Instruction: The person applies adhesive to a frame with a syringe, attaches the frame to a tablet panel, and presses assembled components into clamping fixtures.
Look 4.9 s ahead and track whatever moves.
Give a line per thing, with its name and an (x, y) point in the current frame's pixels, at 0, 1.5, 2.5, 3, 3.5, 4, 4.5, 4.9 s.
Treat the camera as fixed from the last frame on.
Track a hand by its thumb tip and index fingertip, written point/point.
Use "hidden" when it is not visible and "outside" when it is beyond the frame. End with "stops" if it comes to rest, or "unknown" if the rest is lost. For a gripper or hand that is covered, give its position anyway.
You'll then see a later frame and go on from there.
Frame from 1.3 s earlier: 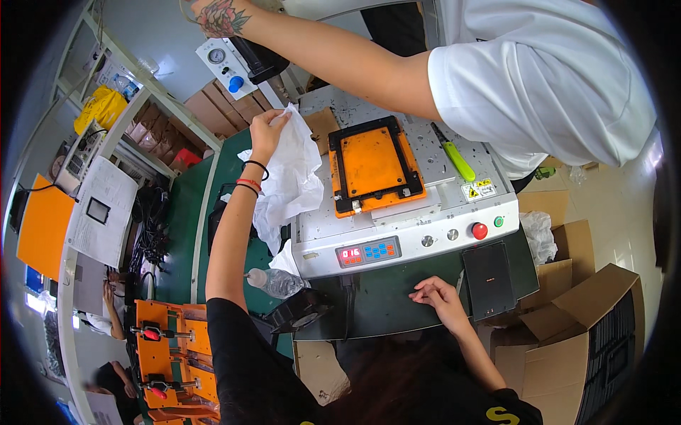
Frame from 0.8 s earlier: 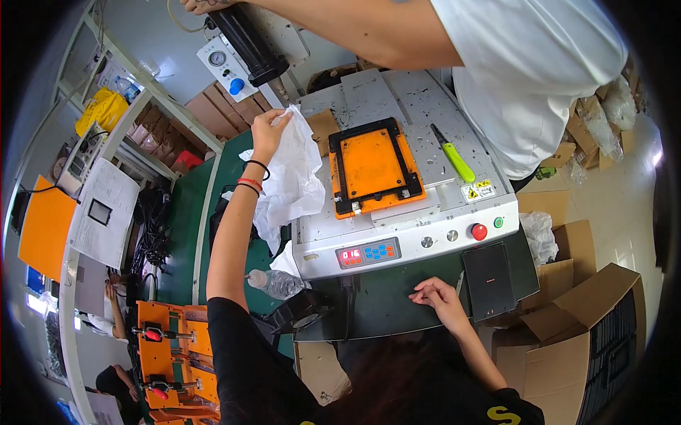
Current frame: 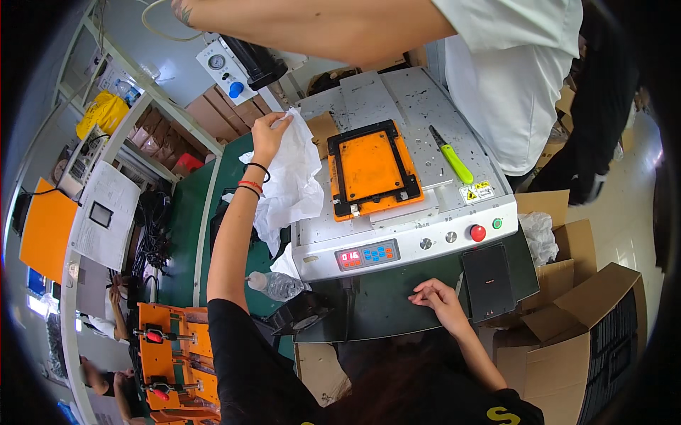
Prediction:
left hand: (290, 117)/(283, 116) (289, 118)/(283, 116) (288, 114)/(282, 114) (286, 116)/(280, 113) (285, 118)/(279, 112) (283, 120)/(278, 115) (287, 133)/(282, 127) (277, 140)/(272, 136)

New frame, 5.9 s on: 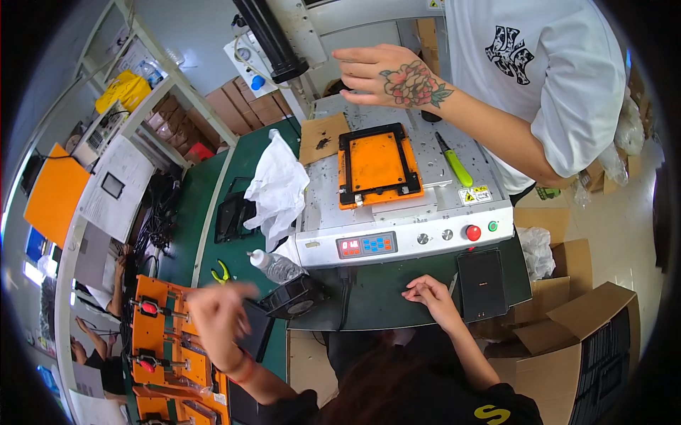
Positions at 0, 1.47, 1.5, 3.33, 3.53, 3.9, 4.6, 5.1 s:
left hand: (237, 291)/(246, 285) (393, 329)/(391, 324) (393, 329)/(392, 324) (395, 330)/(392, 316) stops
right hand: (417, 283)/(407, 288) (408, 293)/(404, 294) stops

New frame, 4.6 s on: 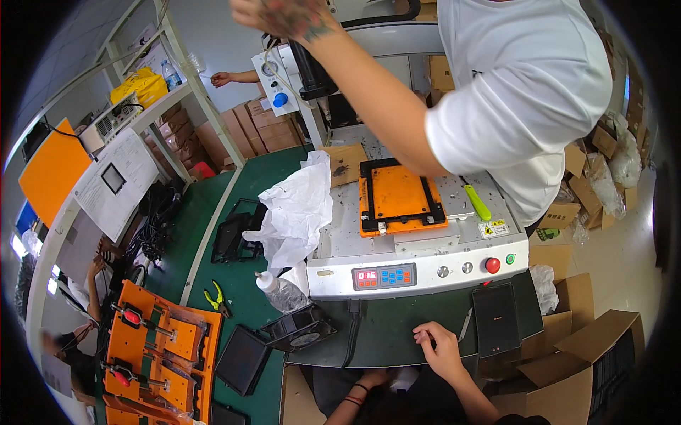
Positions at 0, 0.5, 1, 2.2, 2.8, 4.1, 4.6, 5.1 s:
right hand: (422, 331)/(418, 332) (423, 332)/(418, 332) (496, 258)/(487, 250) (423, 328)/(414, 332) (402, 333)/(392, 336) stops

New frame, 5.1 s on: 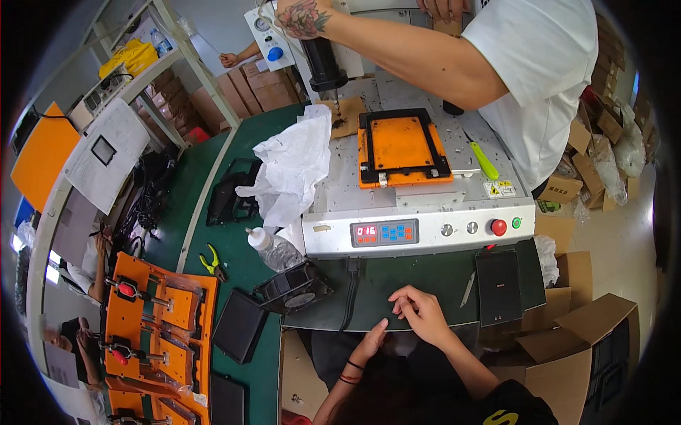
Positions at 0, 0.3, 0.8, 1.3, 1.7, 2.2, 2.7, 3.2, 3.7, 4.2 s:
left hand: (381, 315)/(390, 323) (380, 318)/(394, 309) (378, 317)/(393, 309) (377, 317)/(391, 309) (375, 317)/(393, 318) (377, 319)/(391, 335) (377, 324)/(393, 325) (389, 334)/(392, 319) (391, 333)/(391, 318) (374, 351)/(391, 347)

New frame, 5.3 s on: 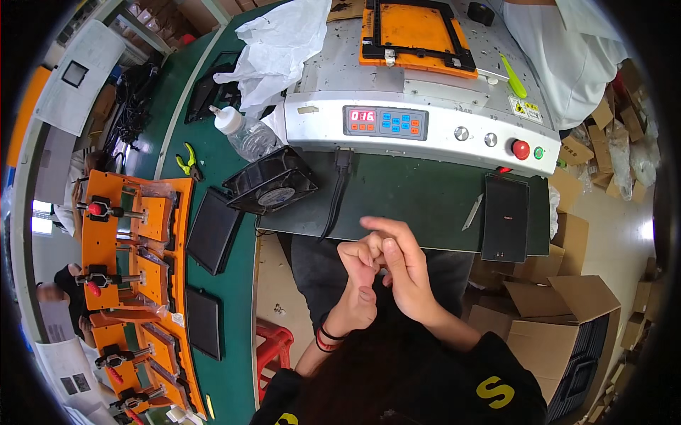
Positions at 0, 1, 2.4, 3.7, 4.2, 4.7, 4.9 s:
left hand: (357, 290)/(367, 255) (334, 281)/(351, 256) (318, 204)/(356, 174) (394, 194)/(395, 188) (367, 177)/(378, 176) (375, 179)/(385, 174) (375, 180)/(385, 175)
right hand: (384, 241)/(365, 231) (366, 269)/(349, 219) (405, 218)/(401, 190) (431, 168)/(411, 159) (411, 183)/(396, 179) (419, 181)/(412, 167) (422, 182)/(426, 162)

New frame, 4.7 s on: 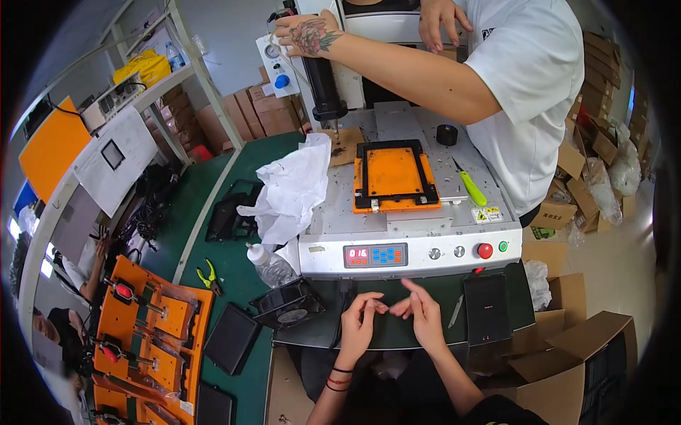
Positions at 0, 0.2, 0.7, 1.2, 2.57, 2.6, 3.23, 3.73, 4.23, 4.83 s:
black square cooling fan: (287, 305) (287, 305) (287, 305) (287, 305) (291, 312) (291, 312) (294, 313) (302, 323) stops
left hand: (373, 300)/(381, 294) (372, 300)/(380, 295) (374, 301)/(381, 295) (382, 300)/(388, 293) (250, 315)/(255, 301) (250, 314)/(255, 301) (248, 314)/(258, 301) (255, 316)/(269, 308) (260, 310)/(269, 305) (261, 309)/(271, 303)
right hand: (409, 296)/(402, 286) (412, 297)/(413, 280) (411, 302)/(409, 286) (417, 298)/(411, 299) (404, 304)/(396, 303) stops

